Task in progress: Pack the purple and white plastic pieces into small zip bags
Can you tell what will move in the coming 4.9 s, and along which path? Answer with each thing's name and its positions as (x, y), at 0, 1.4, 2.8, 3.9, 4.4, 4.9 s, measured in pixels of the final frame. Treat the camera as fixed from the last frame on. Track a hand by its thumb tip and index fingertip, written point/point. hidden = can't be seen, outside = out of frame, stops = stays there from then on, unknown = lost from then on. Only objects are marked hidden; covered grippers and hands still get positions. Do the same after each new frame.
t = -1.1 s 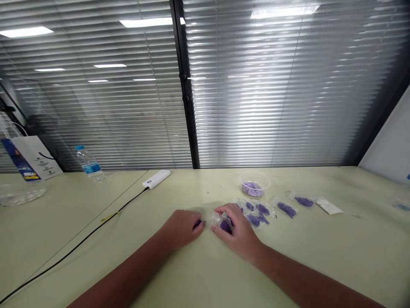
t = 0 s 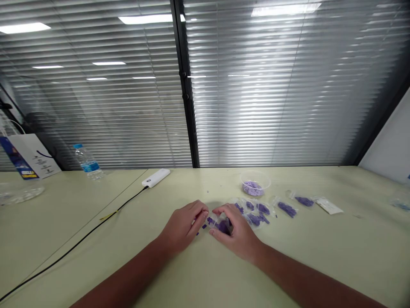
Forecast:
small zip bag of purple pieces: (222, 225) (229, 216) (225, 222) (224, 222) (224, 222) (219, 228)
loose purple plastic pieces: (205, 224) (193, 228) (194, 226) (193, 226) (195, 226) (198, 225)
left hand: (206, 213)/(206, 219) (200, 212)/(203, 209) (196, 225)/(197, 229) (192, 233)/(199, 225) (194, 221)/(193, 225) (201, 216)/(207, 212)
right hand: (214, 231)/(214, 216) (223, 217)/(226, 208) (218, 228)/(220, 213) (219, 228)/(220, 214) (218, 228)/(220, 214) (214, 237)/(215, 221)

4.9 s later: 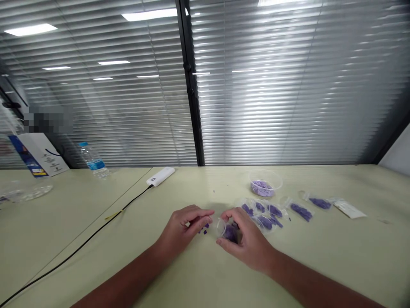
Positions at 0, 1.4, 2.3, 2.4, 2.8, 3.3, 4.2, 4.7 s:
small zip bag of purple pieces: (228, 231) (231, 225) (230, 224) (239, 219) (226, 238) (238, 218) (241, 218) hidden
fuller zip bag of dark purple pieces: hidden hidden hidden hidden hidden (225, 241) (225, 241) (225, 267)
left hand: (209, 218)/(215, 213) (203, 219)/(196, 227) (204, 211)/(194, 222) (202, 210)/(193, 220) (209, 229)/(210, 223) (204, 234)/(209, 225) (202, 246)/(205, 242) (194, 226)/(207, 218)
right hand: (223, 240)/(224, 223) (225, 230)/(226, 217) (226, 233)/(227, 216) (234, 224)/(236, 207) (218, 255)/(218, 232) (232, 220)/(241, 211) (232, 219)/(237, 211) (217, 298)/(215, 256)

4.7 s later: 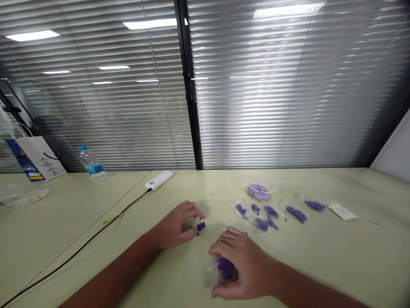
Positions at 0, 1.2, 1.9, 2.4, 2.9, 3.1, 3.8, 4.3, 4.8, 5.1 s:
small zip bag of purple pieces: hidden (216, 243) (219, 237) (219, 235) (218, 234) (219, 233) (220, 231) (217, 239) (216, 240) (218, 234)
fuller zip bag of dark purple pieces: (223, 269) (253, 229) stops
left hand: (192, 230)/(205, 221) (198, 224)/(199, 224) (198, 226)/(200, 219) (201, 229)/(202, 229) (204, 220)/(206, 221) (204, 219)/(210, 216) (201, 226)/(205, 224) (200, 224)/(202, 225) (202, 229)/(202, 230) (201, 227)/(201, 229)
right hand: (215, 300)/(212, 258) (207, 259)/(206, 234) (210, 246)/(211, 228) (210, 241)/(213, 227) (209, 241)/(212, 224) (210, 241)/(212, 224) (212, 236)/(215, 222) (209, 249)/(208, 229) (207, 256)/(205, 232) (210, 244)/(211, 226)

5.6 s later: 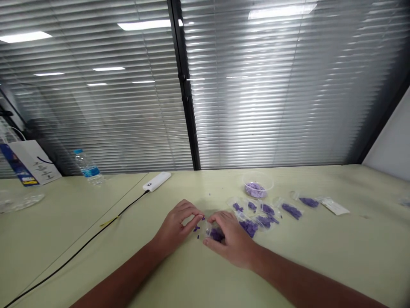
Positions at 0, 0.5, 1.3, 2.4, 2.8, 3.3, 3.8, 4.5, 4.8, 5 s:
small zip bag of purple pieces: (215, 234) (215, 230) (216, 230) (212, 243) (214, 241) (216, 232) (217, 230) (216, 227) (215, 232) (214, 233)
loose purple plastic pieces: (197, 228) (196, 228) (199, 229) (199, 229) (199, 230) (201, 225) (202, 221) hidden hidden hidden
left hand: (201, 216)/(204, 217) (194, 217)/(197, 216) (199, 223)/(198, 227) (199, 229)/(199, 230) (201, 234)/(199, 232) (200, 228)/(199, 231) (201, 216)/(201, 221) (198, 227)/(198, 228) stops
right hand: (207, 241)/(209, 225) (209, 238)/(210, 221) (210, 239)/(211, 223) (204, 260)/(204, 237) (206, 254)/(205, 233) (210, 240)/(210, 223) (209, 237)/(212, 223) (212, 232)/(212, 220) (209, 238)/(211, 226) (208, 239)/(211, 229)

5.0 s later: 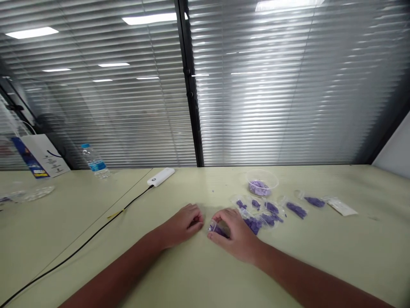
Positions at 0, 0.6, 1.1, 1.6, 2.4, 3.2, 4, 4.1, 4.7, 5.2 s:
small zip bag of purple pieces: (217, 229) (217, 228) (218, 228) (218, 228) (217, 225) (217, 224) (215, 221) (216, 222) (212, 215) (211, 220)
left hand: (203, 223)/(199, 226) (210, 218)/(210, 225) (209, 218)/(206, 226) (208, 222)/(215, 224) (207, 228)/(213, 220) (209, 223)/(215, 223) (208, 215)/(204, 226) (208, 217)/(206, 225) (203, 211)/(203, 213) (203, 214)/(205, 215)
right hand: (211, 235)/(214, 225) (211, 234)/(215, 224) (211, 235)/(215, 223) (212, 233)/(215, 222) (213, 234)/(213, 220) (220, 218)/(212, 224) (226, 209)/(224, 220) (226, 210)/(224, 219) (225, 213)/(224, 216) (223, 214)/(221, 218)

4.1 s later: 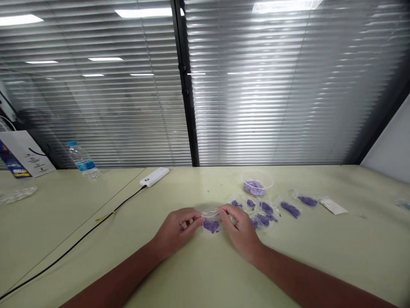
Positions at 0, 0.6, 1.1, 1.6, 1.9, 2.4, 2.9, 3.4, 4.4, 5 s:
small zip bag of purple pieces: (211, 223) (207, 216) (206, 221) (208, 221) (205, 224) (205, 223) (198, 207) stops
zip bag with a few purple pieces: (236, 204) (236, 204) (236, 204) (236, 204) (236, 205) (236, 206) (226, 206) (209, 228) (206, 242) (206, 233)
left hand: (203, 218)/(200, 227) (198, 213)/(198, 215) (197, 215)/(200, 217) (198, 215)/(198, 217) (195, 211)/(189, 218) (201, 227)/(198, 220) (203, 221)/(203, 220) (202, 219)/(202, 223) (206, 227)/(203, 235) (204, 220)/(202, 227)
right hand: (221, 211)/(219, 220) (220, 214)/(219, 217) (218, 215)/(216, 219) (220, 214)/(218, 215) (235, 197)/(235, 195) (231, 206)/(240, 198) (221, 210)/(224, 192) (221, 219)/(218, 223) (218, 227)/(219, 233) (219, 220)/(220, 228)

